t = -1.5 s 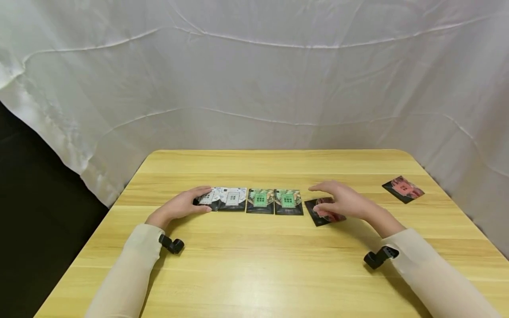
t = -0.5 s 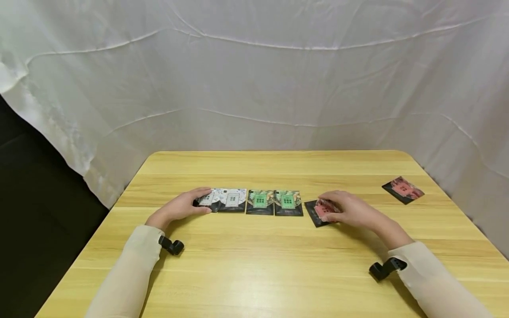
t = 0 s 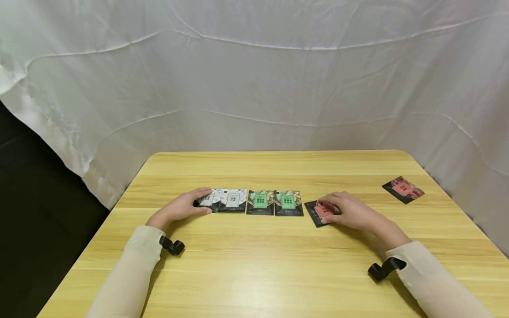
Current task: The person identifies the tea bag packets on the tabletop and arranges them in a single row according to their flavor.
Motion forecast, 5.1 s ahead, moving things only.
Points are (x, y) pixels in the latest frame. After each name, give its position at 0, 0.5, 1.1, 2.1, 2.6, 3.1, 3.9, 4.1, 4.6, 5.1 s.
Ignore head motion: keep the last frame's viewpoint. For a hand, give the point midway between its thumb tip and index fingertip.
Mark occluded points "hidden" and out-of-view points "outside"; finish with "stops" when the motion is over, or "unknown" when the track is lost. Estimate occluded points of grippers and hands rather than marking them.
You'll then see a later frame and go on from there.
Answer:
red and black tea packet: (325, 212) (326, 208) (326, 207) (327, 204) (327, 204) (323, 203) (319, 204) stops
right hand: (321, 209) (325, 206) (322, 204) (322, 203) (320, 204) (316, 205) (312, 203) (312, 201) (322, 195) (338, 185)

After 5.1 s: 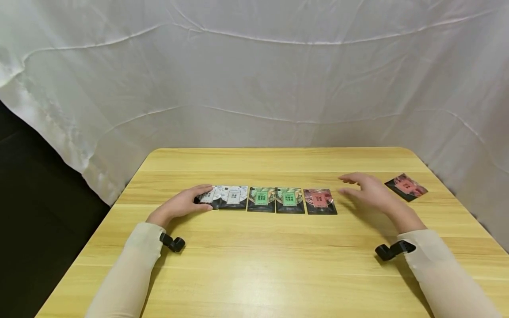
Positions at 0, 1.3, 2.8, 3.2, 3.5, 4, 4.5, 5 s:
red and black tea packet: (406, 187) (406, 187) (405, 188) (405, 188) (405, 188) (404, 188) (400, 188) (395, 190)
right hand: (341, 183) (390, 173) (404, 180) (403, 181) (402, 180) (398, 181) (392, 182) (386, 184)

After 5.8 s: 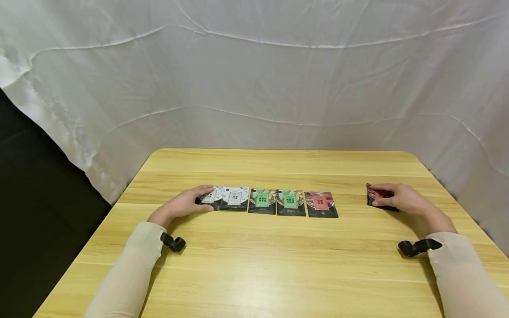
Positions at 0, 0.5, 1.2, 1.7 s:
red and black tea packet: (383, 197) (372, 198) (360, 201) (352, 203)
right hand: (371, 193) (361, 196) (349, 199) (342, 202)

